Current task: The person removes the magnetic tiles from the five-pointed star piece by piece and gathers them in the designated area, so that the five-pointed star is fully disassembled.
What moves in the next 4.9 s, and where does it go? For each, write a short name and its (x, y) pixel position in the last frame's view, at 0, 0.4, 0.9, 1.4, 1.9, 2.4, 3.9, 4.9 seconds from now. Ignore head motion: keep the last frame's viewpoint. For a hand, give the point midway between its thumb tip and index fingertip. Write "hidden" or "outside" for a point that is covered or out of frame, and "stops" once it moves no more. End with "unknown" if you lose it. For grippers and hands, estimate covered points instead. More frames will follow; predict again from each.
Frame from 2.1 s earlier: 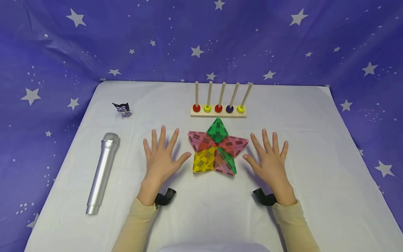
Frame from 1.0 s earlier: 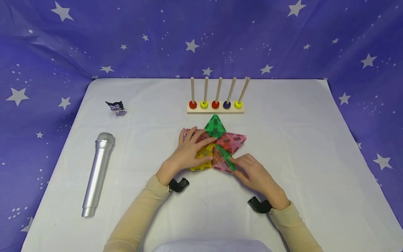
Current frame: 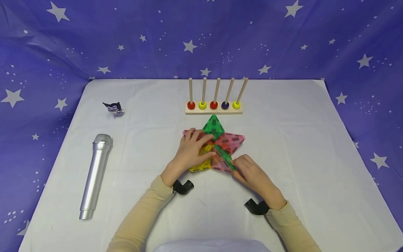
green triangular tile: (225, 157) (228, 155) (229, 153) (230, 152) (231, 152) (231, 154) (296, 133) (299, 133)
right hand: (233, 168) (236, 163) (238, 156) (241, 156) (243, 155) (245, 154) (305, 141) (259, 149)

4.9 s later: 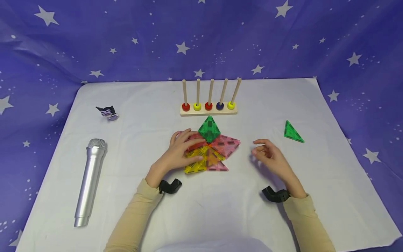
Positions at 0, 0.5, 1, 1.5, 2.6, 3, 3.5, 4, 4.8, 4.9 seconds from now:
pink triangular tile: (215, 163) (215, 163) (215, 163) (216, 162) (227, 151) (255, 134) (267, 129) stops
yellow right-triangle tile: (200, 165) (200, 165) (200, 165) (200, 165) (203, 168) (203, 169) stops
yellow right-triangle tile: (195, 155) (195, 155) (195, 155) (195, 155) (193, 164) stops
left hand: (202, 150) (203, 150) (202, 150) (202, 149) (198, 149) (195, 146) (195, 146) (190, 140) (187, 137) (187, 137)
right hand: (254, 148) (221, 170) (218, 170) (220, 167) (234, 157) (262, 139) (272, 130) (272, 131) (257, 143) (252, 147)

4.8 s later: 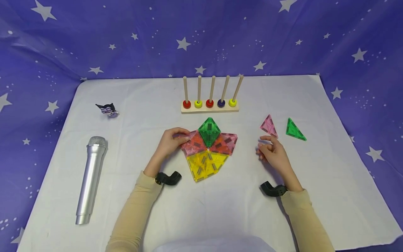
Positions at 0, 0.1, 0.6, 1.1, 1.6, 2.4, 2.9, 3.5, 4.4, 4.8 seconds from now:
yellow right-triangle tile: (207, 169) (207, 169) (207, 167) (207, 167) (207, 166) (202, 166) (199, 164) stops
right hand: (259, 142) (254, 145) (229, 168) (227, 167) (227, 163) (222, 164) (218, 163) (215, 161) (219, 160) (220, 160)

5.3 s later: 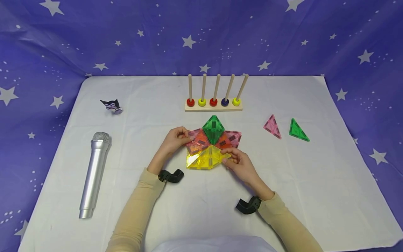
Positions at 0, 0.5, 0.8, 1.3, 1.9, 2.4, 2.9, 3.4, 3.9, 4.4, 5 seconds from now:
small yellow triangular tile: (217, 156) (217, 155) (218, 148) (244, 132) (250, 119) stops
yellow right-triangle tile: (201, 162) (201, 162) (201, 162) (201, 162) (201, 162) (201, 162) (201, 162) (202, 163) (201, 163) (203, 163) (214, 158)
right hand: (221, 157) (221, 156) (222, 151) (249, 133) (254, 116) (260, 117) (215, 157) (205, 162) (203, 161) (205, 161) (219, 157)

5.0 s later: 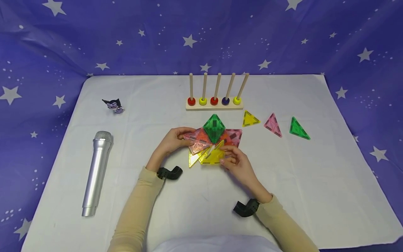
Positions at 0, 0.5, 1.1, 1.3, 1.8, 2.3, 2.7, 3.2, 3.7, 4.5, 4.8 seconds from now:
yellow right-triangle tile: (215, 156) (285, 148) (304, 149) stops
yellow right-triangle tile: (194, 157) (194, 157) (194, 157) (194, 157) (194, 157) (197, 159) (197, 159) (198, 159) (204, 156) (208, 156) (208, 156)
right hand: (221, 155) (292, 146) (311, 147) (314, 147) (251, 152) (208, 163) (200, 161) (199, 164) (203, 163) (210, 165) (211, 166)

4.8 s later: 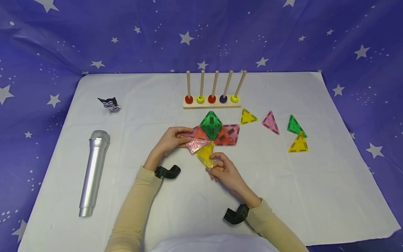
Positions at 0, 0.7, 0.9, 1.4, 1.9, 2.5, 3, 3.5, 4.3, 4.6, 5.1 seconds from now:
yellow right-triangle tile: (205, 155) (206, 150) (220, 150) (269, 147) stops
small yellow triangular tile: (205, 154) (205, 154) (205, 154) (205, 154) (205, 154) (205, 154) (205, 154) (207, 153) (203, 157) (204, 157) (220, 162)
right hand: (208, 164) (209, 161) (224, 160) (276, 153) (279, 154) (266, 154) (209, 162) (206, 157) (206, 160) (210, 160) (231, 161)

